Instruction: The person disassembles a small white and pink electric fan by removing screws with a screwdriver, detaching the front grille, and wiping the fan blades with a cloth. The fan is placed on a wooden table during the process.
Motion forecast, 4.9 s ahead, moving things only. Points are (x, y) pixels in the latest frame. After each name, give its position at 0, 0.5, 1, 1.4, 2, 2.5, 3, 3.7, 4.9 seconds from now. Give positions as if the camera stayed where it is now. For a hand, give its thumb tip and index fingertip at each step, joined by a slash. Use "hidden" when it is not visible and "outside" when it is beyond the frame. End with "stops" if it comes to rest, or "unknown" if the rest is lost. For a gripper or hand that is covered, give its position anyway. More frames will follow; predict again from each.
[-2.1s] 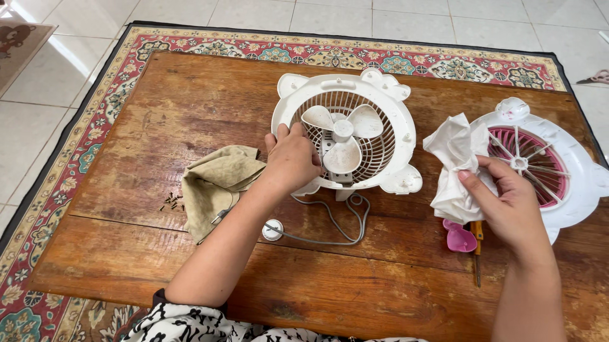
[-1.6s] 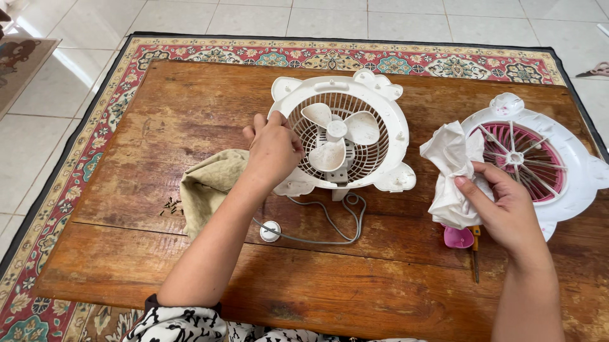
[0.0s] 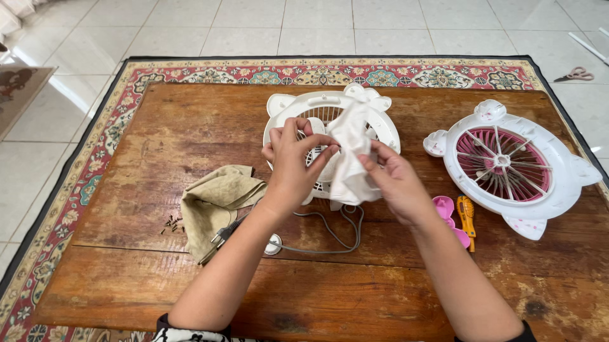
white wiping cloth: (352, 154) (342, 161) (301, 156) (308, 172) (320, 164) (364, 104) (366, 125) (308, 128) (300, 155)
left hand: (336, 154)/(333, 148) (320, 161)/(323, 146) (271, 137)/(279, 138) (269, 137)/(277, 136) (270, 138)/(280, 136) (271, 144)/(281, 142) (273, 144)/(281, 141) (274, 147)/(280, 144) (271, 147)/(281, 152)
right hand: (364, 160)/(359, 145) (358, 154)/(356, 145) (326, 170)/(313, 161) (327, 182)/(316, 176) (340, 181)/(324, 175) (369, 116)/(366, 95) (368, 129)/(371, 125) (318, 127)/(310, 121) (301, 149)/(301, 148)

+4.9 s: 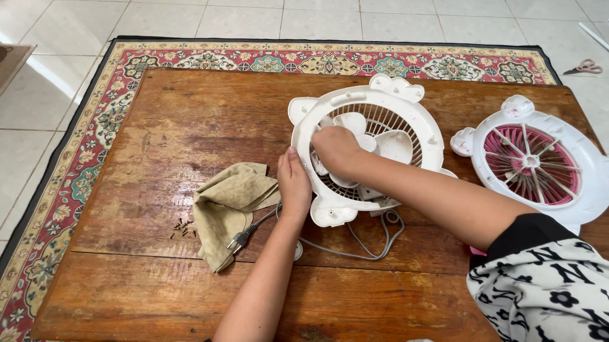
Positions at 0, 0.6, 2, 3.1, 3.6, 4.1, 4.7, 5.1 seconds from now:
white electric fan body: (366, 148) (365, 149) (369, 150) (371, 151) (376, 157) stops
white wiping cloth: (322, 157) (315, 164) (292, 120) (383, 84) (439, 74) (406, 111) (404, 155) (410, 159)
left hand: (292, 149)/(301, 153) (293, 153)/(300, 152) (303, 160)/(304, 154) stops
right hand: (323, 151)/(323, 149) (322, 161)/(316, 161) (306, 143)/(284, 126) (401, 115)/(394, 103) (450, 101)/(440, 81) (408, 127)/(407, 117) (399, 157)/(390, 149) (414, 158)/(402, 154)

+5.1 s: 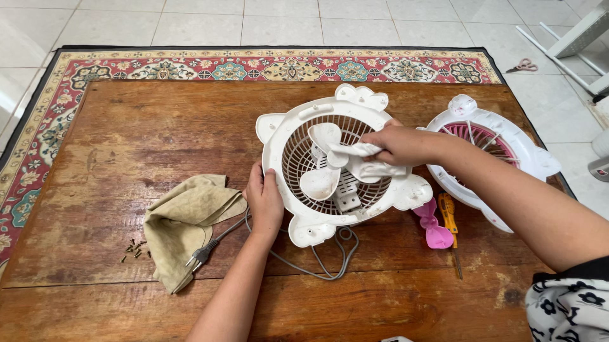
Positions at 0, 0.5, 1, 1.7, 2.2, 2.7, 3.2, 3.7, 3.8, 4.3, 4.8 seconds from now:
white electric fan body: (338, 161) (340, 163) (339, 160) (343, 162) (339, 170) (340, 166) (340, 166) (352, 169) (349, 168) stops
white wiping cloth: (371, 160) (376, 162) (357, 165) (386, 117) (362, 162) (389, 167) (364, 178) (372, 186) (375, 185) (368, 178) (363, 181)
left hand: (269, 170)/(272, 162) (271, 169)/(275, 163) (272, 167)/(275, 161) (274, 161)/(276, 154) (280, 136)/(286, 133) (277, 139)/(281, 135) (278, 140)/(281, 136) (345, 195)/(345, 177) (340, 186)/(339, 177) (335, 179)/(332, 182) (337, 183)/(338, 184)
right hand: (374, 159)/(363, 156) (377, 166)/(369, 160) (362, 165)/(360, 152) (399, 126)/(394, 99) (359, 162)/(346, 151) (386, 172)/(378, 160) (354, 183)/(365, 171) (373, 188)/(374, 171) (381, 188)/(382, 170) (375, 194)/(363, 183) (375, 201)/(360, 191)

